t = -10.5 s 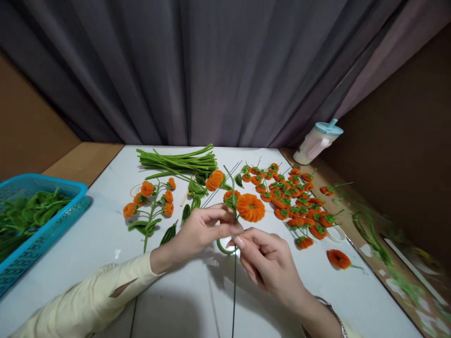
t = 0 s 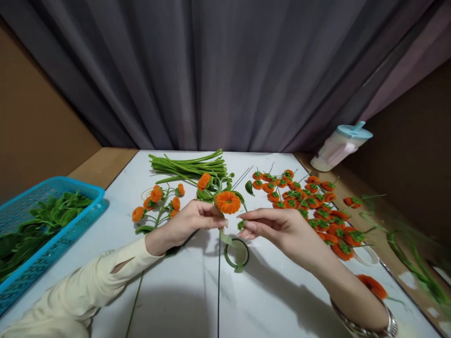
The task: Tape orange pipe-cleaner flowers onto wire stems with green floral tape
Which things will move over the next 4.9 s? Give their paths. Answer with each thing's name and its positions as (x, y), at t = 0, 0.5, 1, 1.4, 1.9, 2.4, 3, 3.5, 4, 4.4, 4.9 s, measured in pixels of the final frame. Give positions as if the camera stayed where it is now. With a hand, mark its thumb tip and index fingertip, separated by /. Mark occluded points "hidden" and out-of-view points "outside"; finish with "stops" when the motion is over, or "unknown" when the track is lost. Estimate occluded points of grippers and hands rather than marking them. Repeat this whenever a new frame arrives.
green floral tape roll: (237, 253) (238, 252) (237, 251) (237, 251) (237, 251) (237, 251) (236, 250) (236, 250) (236, 252) (228, 255) (226, 251)
small green pipe-cleaner leaf: (241, 225) (234, 228) (231, 225) (229, 230) (225, 233) (226, 234) (227, 231) (230, 233) (232, 227) stops
right hand: (244, 223)/(237, 220) (246, 226)/(234, 230) (238, 226)/(231, 230) (236, 230)/(233, 240) (240, 231)/(233, 242) (241, 233)/(230, 244) (239, 231)/(230, 237) (239, 231)/(230, 237) (231, 240)/(238, 224) (217, 245)/(228, 251) (227, 241)/(224, 251)

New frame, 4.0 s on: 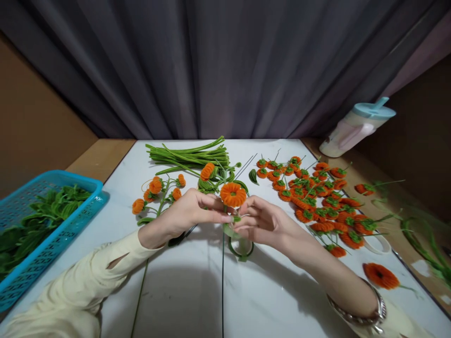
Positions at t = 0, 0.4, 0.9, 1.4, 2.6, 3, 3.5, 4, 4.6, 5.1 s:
green floral tape roll: (241, 245) (233, 249) (230, 243) (230, 245) (239, 243) stops
left hand: (232, 221)/(229, 220) (233, 222)/(235, 215) (233, 222)/(236, 218) (235, 223)/(234, 219) (236, 219)/(233, 223) (235, 218)/(230, 223) (233, 222)/(231, 222) (234, 224)/(232, 224) (233, 224)/(223, 228) (236, 220)/(221, 227)
right hand: (235, 234)/(243, 216) (220, 240)/(232, 244) (231, 234)/(228, 243) (232, 232)/(225, 238) (255, 227)/(237, 228) (245, 224)/(234, 226) (255, 228)/(235, 230) (255, 229)/(235, 231) (239, 223)/(235, 229) (240, 222)/(238, 228)

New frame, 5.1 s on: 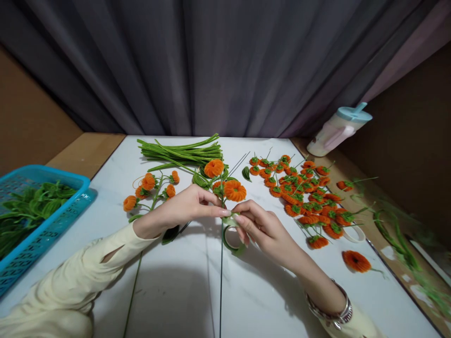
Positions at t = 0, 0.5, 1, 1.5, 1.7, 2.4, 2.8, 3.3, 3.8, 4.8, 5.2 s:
small green pipe-cleaner leaf: hidden hidden hidden hidden hidden hidden (231, 217) (236, 216) (239, 221) (240, 219) (242, 216)
left hand: (232, 213)/(218, 221) (232, 213)/(228, 220) (232, 216)/(226, 221) (230, 217)/(229, 219) (231, 218)/(228, 220) (229, 220)/(216, 224) (228, 214)/(209, 219) (234, 211)/(230, 220) (235, 216)/(229, 221) (243, 213)/(234, 211) (240, 219)/(235, 217)
right hand: (236, 216)/(234, 222) (236, 215)/(238, 227) (234, 216)/(234, 226) (238, 219)/(232, 225) (244, 223)/(236, 229) (236, 218)/(231, 227) (243, 219)/(241, 229) (247, 218)/(244, 228) (257, 225)/(254, 239) (245, 215)/(245, 228) (247, 216)/(248, 226)

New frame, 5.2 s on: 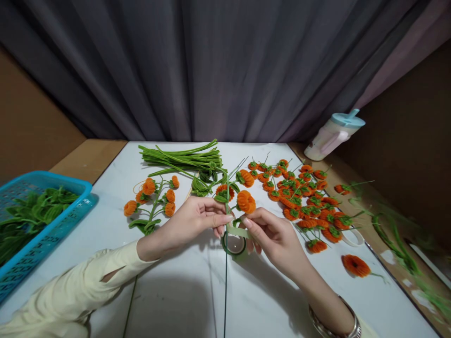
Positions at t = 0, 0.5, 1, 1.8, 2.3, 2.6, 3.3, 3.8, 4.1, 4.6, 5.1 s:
wire stem with orange flowers: (228, 208) (228, 209) (227, 204) (230, 206) (232, 209) (229, 209) (222, 205) (221, 201) (218, 203) (216, 201) (210, 202)
green floral tape roll: (234, 241) (234, 243) (232, 243) (231, 245) (230, 243) (227, 243) (221, 246) (225, 246) (231, 243) (236, 233) (253, 219)
small green pipe-cleaner leaf: (239, 220) (238, 217) (235, 212) hidden hidden hidden hidden hidden (234, 210) stops
left hand: (236, 223)/(232, 221) (236, 223)/(232, 221) (236, 219)/(231, 218) (233, 221)/(234, 224) (235, 224)/(236, 227) (235, 226)/(234, 228) (230, 212)/(228, 228) (226, 204)/(222, 219) (224, 202)/(222, 213) (218, 200)/(221, 207) (210, 201)/(210, 204)
right hand: (243, 220)/(244, 230) (247, 215)/(248, 225) (246, 214)/(240, 214) (241, 206)/(241, 214) (245, 182)/(233, 164) (232, 185)/(227, 177) (217, 182)/(206, 168) (237, 214)/(230, 217) (233, 223)/(224, 219) (242, 224)/(237, 218) (264, 216)/(255, 212)

